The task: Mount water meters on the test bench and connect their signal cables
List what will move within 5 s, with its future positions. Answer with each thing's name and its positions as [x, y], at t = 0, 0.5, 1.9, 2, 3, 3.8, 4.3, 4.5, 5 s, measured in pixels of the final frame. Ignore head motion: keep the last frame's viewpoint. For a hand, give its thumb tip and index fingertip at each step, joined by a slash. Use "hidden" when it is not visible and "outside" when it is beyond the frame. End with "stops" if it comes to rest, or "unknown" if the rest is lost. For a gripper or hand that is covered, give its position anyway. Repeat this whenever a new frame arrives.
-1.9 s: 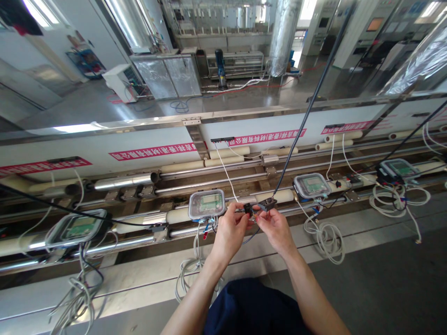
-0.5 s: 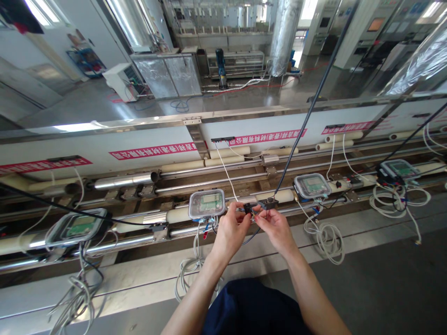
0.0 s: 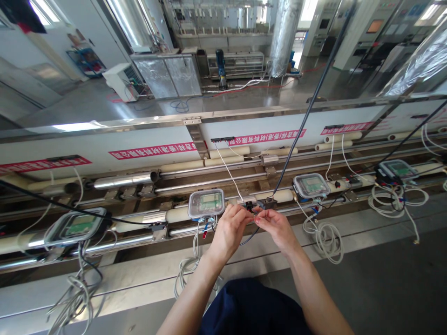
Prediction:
left hand: [251, 217]/[253, 221] [248, 215]/[247, 228] [248, 214]/[247, 203] [251, 216]/[250, 201] [249, 211]/[245, 206] stops

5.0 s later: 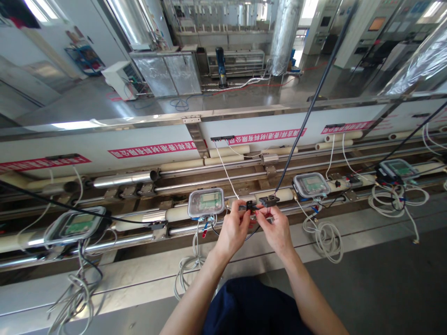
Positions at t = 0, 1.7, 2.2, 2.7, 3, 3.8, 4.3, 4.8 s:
black meter signal cable: [96, 269] [96, 269] [96, 269] [123, 279] [141, 286] [104, 313] [122, 291] [115, 298]
left hand: [251, 212]/[247, 206] [164, 328]/[171, 308] outside outside outside/[60, 321] outside outside [15, 334]/[45, 320]
right hand: [259, 214]/[258, 215] [241, 279]/[245, 270] outside [34, 311]/[53, 300] [87, 332]/outside outside outside outside/[33, 318]

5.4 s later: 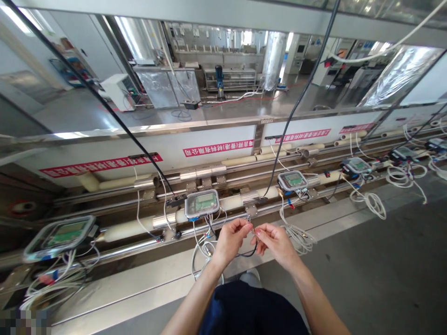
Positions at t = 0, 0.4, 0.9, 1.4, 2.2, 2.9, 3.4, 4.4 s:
black meter signal cable: [250, 253] [250, 253] [251, 252] [251, 250] [252, 248] [257, 245] [257, 244] [251, 252]
black terminal block on thick cord: [261, 201] [261, 201] [261, 201] [261, 201] [261, 201] [261, 201] [262, 200] [244, 227]
left hand: [252, 225]/[249, 232] [251, 224]/[247, 233] [253, 225]/[249, 234] [254, 227]/[250, 233] [258, 226]/[259, 226] [263, 222]/[263, 226] [263, 206]/[262, 194] [249, 232]/[244, 225]
right hand: [257, 230]/[254, 237] [255, 230]/[253, 236] [257, 229]/[254, 236] [255, 229]/[255, 234] [259, 232]/[258, 234] [266, 228]/[265, 235] [274, 225]/[272, 233] [255, 235]/[256, 241]

